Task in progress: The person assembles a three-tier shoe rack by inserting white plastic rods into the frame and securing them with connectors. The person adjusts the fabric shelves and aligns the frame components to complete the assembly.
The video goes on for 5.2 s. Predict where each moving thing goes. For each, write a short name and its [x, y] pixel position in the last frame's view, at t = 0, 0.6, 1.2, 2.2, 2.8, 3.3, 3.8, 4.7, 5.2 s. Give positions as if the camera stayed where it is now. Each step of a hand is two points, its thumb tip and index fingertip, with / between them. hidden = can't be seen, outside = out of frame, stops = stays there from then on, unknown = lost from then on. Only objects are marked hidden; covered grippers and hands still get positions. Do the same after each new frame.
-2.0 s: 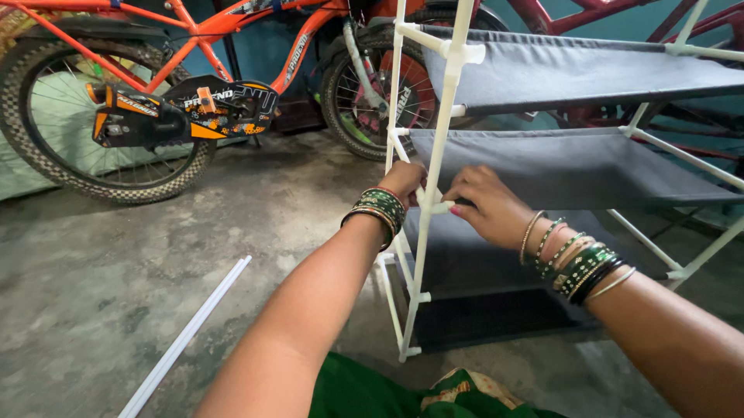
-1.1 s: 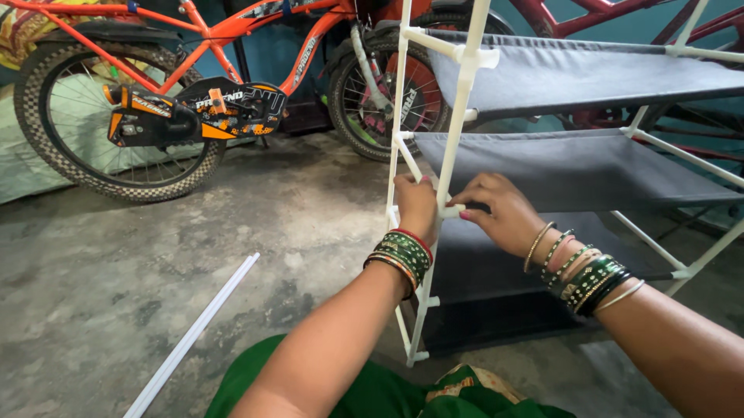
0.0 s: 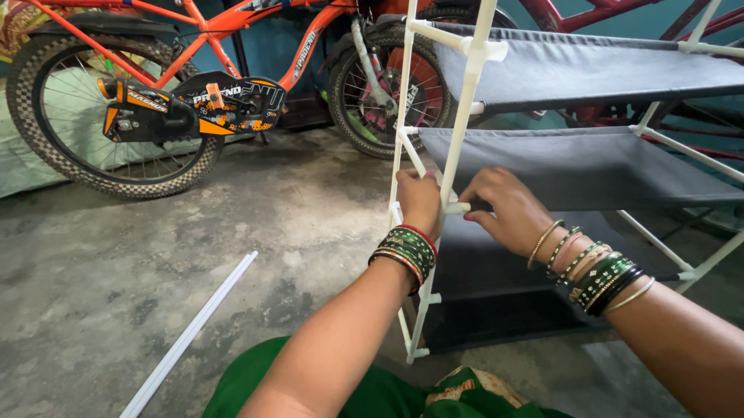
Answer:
shoe rack with white frame and grey fabric shelves: [558, 176] [557, 177] [561, 174] [555, 173] [557, 173] [561, 175] [562, 192] stops
left hand: [430, 172]/[422, 170] [429, 172]/[421, 169] [430, 165]/[424, 165] [427, 165]/[421, 165] [427, 167]/[421, 166] [429, 166]/[423, 162] [425, 153]/[424, 155] [428, 166]/[429, 166] [430, 164]/[430, 168]
right hand: [467, 218]/[466, 202] [464, 217]/[466, 200] [465, 204]/[476, 184] [458, 213]/[460, 198] [462, 208]/[461, 193] [459, 201]/[474, 183] [435, 194]/[448, 181] [441, 196]/[441, 183] [440, 195]/[441, 181]

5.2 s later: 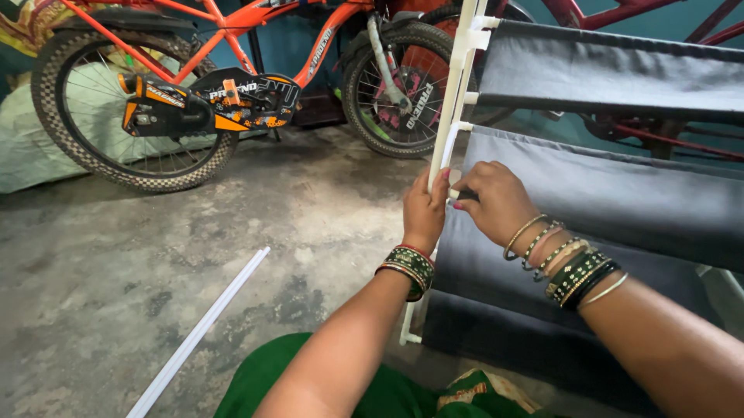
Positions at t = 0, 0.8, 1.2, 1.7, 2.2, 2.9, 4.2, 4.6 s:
left hand: [446, 173]/[446, 176] [446, 169]/[447, 174] [448, 169]/[448, 174] [447, 169]/[447, 175] [448, 171]/[448, 174] [446, 169]/[446, 174] [445, 170]/[448, 173] [441, 166]/[439, 163]
right hand: [457, 206]/[458, 191] [452, 211]/[454, 201] [459, 203]/[459, 192] [457, 200]/[460, 190] [462, 196]/[465, 186] [457, 199]/[461, 189] [455, 196]/[467, 182] [579, 225]/[598, 204]

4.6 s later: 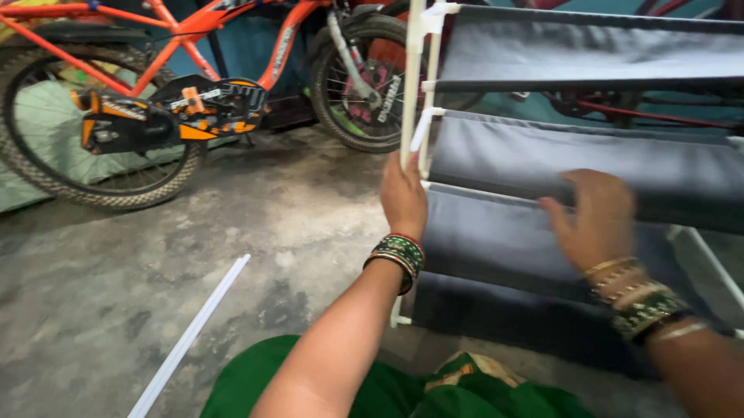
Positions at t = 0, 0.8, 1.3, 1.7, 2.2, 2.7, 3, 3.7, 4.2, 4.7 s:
shoe rack with white frame and grey fabric shelves: [558, 168] [597, 181] [589, 163] [592, 149] [573, 155] [558, 156] [548, 166] [540, 167] stops
left hand: [410, 156]/[408, 153] [390, 152]/[392, 145] [401, 126]/[368, 95] [407, 64]/[399, 5] [430, 36]/[409, 14] [426, 29]/[428, 3] [424, 12]/[420, 16] [416, 14]/[418, 19] [410, 6]/[415, 19] [417, 11]/[417, 20]
right hand: [550, 202]/[567, 180] outside outside [568, 109]/[585, 45] [445, 97]/[428, 66] [448, 68]/[428, 42] [447, 60]/[431, 30] [432, 39]/[448, 33] [436, 30]/[453, 27] [432, 26]/[451, 24]

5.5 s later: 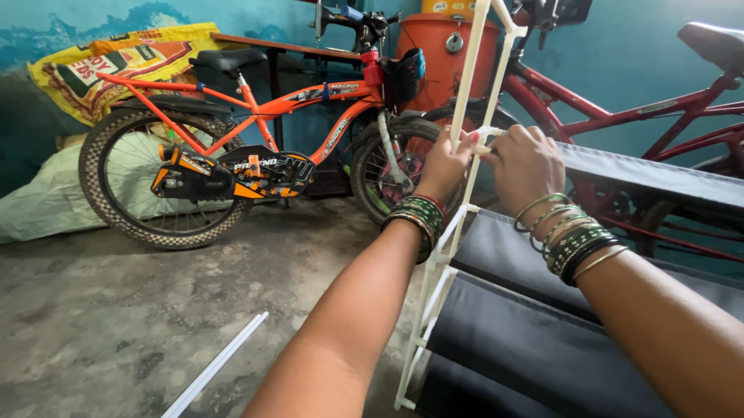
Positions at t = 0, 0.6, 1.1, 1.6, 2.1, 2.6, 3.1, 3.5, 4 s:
shoe rack with white frame and grey fabric shelves: [570, 279] [573, 280] [567, 278] [565, 279] [570, 282] [602, 276] [620, 288] [614, 293] [615, 292]
left hand: [476, 135]/[467, 140] [473, 134]/[471, 144] [471, 136]/[470, 147] [477, 137]/[473, 146] [472, 136]/[463, 132] [459, 136]/[441, 129] [454, 126]/[437, 133] stops
right hand: [481, 155]/[494, 152] [484, 160]/[493, 158] [486, 159]/[495, 157] [481, 158]/[492, 155] [496, 171]/[503, 148] outside outside outside outside

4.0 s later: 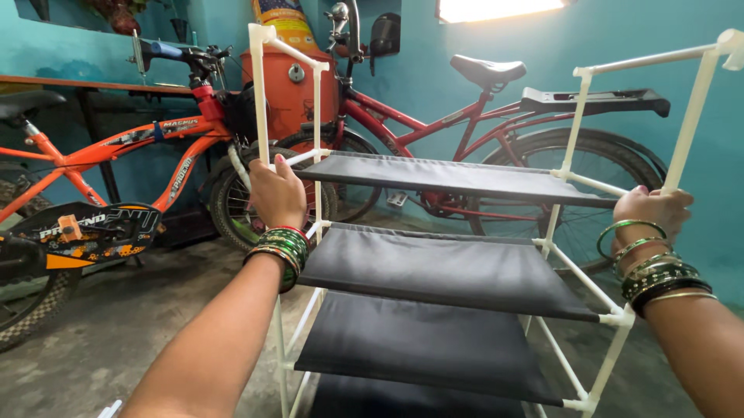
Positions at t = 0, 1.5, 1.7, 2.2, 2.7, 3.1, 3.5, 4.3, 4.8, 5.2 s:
shoe rack with white frame and grey fabric shelves: [448, 273] [445, 273] [433, 273] [328, 401] stops
white plastic rod: [106, 412] [106, 412] [106, 412] [106, 412] outside outside outside [209, 215] [467, 116] [499, 56]
white plastic rod: [114, 410] [114, 410] [114, 410] [114, 410] [114, 410] outside outside outside hidden hidden
left hand: [278, 156]/[268, 166] [302, 270]/[281, 264] [293, 294]/[273, 289] [194, 353]/[167, 353] outside outside outside [222, 216]/[218, 179] [340, 144]/[351, 107] [448, 106]/[492, 56]
right hand: [641, 189]/[667, 199] [599, 308]/[645, 309] [481, 313]/[522, 301] [240, 397]/[246, 356] outside outside outside [398, 201]/[409, 200] [556, 158]/[564, 153] [679, 86]/[689, 57]

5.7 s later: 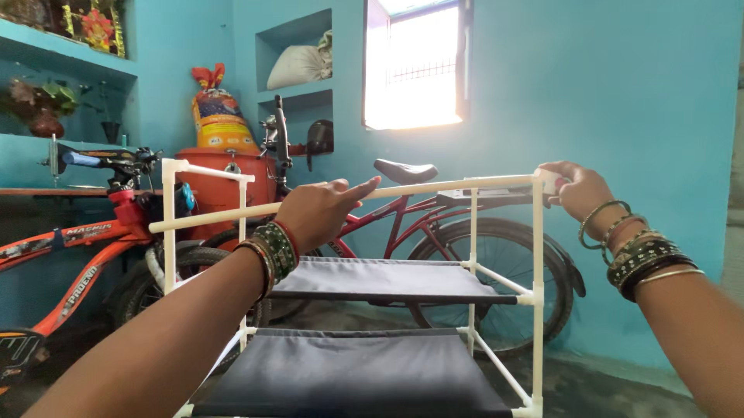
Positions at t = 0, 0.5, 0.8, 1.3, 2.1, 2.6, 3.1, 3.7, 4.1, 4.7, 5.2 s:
shoe rack with white frame and grey fabric shelves: [366, 337] [371, 336] [372, 340] [372, 346] [362, 343] [387, 346] [324, 337] [324, 342] [332, 340] [332, 343] [338, 343]
white plastic rod: [349, 197] [344, 200] [348, 207] [363, 216] [318, 282] stops
left hand: [354, 205]/[375, 179] [350, 207]/[372, 181] [362, 211]/[379, 187] [373, 218]/[380, 202] [353, 278]/[362, 273] [451, 229]/[446, 223] [524, 181]/[535, 160] [524, 165]/[520, 161] [539, 188]/[542, 184] [539, 187]/[544, 189] [546, 190]/[545, 196]
right hand: [557, 183]/[543, 171] [555, 171]/[550, 157] [543, 161]/[541, 147] [543, 169]/[538, 160] [551, 161]/[557, 150] [553, 168]/[545, 159] [542, 166]/[542, 161] [529, 162]/[538, 159] [531, 162]/[542, 158] [530, 172]/[535, 155] [539, 179]/[539, 163]

